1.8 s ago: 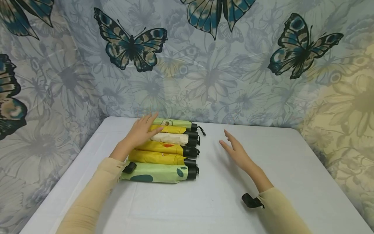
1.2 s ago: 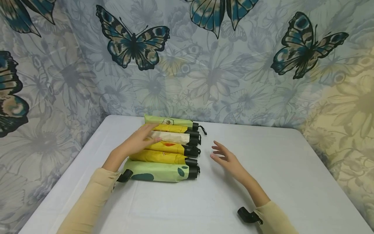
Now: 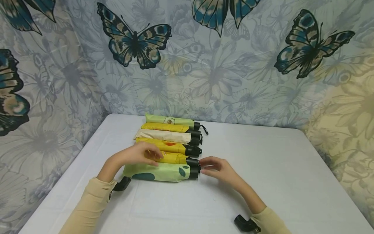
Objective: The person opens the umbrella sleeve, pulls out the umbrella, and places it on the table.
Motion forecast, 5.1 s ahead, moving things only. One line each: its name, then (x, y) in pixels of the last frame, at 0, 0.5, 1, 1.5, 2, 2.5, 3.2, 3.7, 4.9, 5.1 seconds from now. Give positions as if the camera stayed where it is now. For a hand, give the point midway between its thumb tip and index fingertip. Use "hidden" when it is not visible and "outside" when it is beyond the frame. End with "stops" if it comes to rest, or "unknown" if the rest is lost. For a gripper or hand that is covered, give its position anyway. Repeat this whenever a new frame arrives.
black and yellow folded umbrella: (195, 172) (195, 172) (194, 173) (195, 173) (195, 173) (195, 173) (198, 174) (200, 174) (209, 175) (210, 175)
left hand: (165, 163) (165, 168) (165, 170) stops
right hand: (206, 167) (204, 170) (202, 173) (198, 174) (196, 176) (197, 175) (203, 175) (208, 175) (228, 175) (231, 174)

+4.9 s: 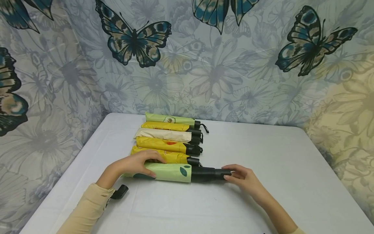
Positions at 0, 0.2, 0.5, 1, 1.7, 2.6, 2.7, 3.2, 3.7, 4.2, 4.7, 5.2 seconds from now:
black and yellow folded umbrella: (210, 174) (211, 174) (214, 174) (219, 173) (231, 173) (245, 174) (246, 174) stops
right hand: (229, 174) (232, 173) (239, 171) (251, 168) (270, 167) (287, 169) (288, 170) (289, 170) (284, 171) stops

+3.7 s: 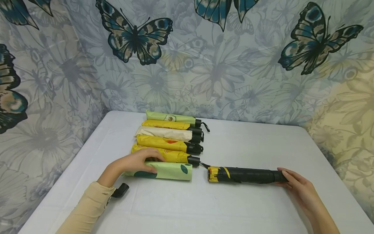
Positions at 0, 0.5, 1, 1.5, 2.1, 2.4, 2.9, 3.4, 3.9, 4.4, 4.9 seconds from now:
left hand: (167, 169) (167, 169) (167, 169) (167, 169) (167, 169) (168, 163) (159, 152) stops
right hand: (286, 171) (286, 174) (285, 172) (285, 171) (285, 172) (285, 171) (284, 172) (284, 171) (278, 163) (252, 154) (227, 152)

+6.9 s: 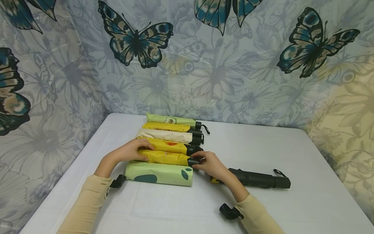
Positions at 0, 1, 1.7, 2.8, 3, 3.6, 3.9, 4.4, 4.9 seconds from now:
black and green folded umbrella: (194, 162) (195, 162) (199, 161) (210, 160) (210, 160) (214, 161) (215, 159) (216, 158) (222, 159)
right hand: (196, 163) (197, 164) (204, 162) (220, 160) (222, 160) (228, 160) (231, 158) (234, 157) (248, 156)

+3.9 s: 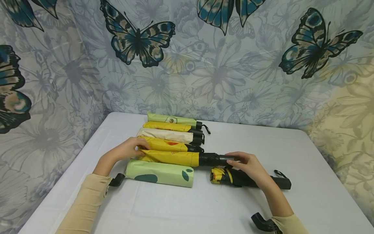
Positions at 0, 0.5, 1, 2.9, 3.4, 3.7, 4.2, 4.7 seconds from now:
black and green folded umbrella: (216, 159) (217, 159) (223, 159) hidden hidden (249, 164) stops
right hand: (232, 159) (235, 157) (249, 156) unknown

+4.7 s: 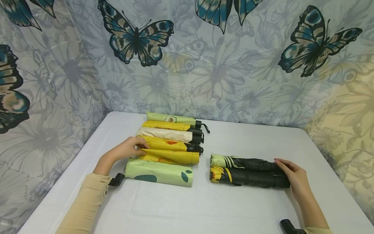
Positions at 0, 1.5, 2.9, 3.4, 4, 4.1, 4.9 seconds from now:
left hand: (153, 153) (151, 143) stops
right hand: (281, 160) (265, 145) (208, 145) (203, 147) (200, 150) stops

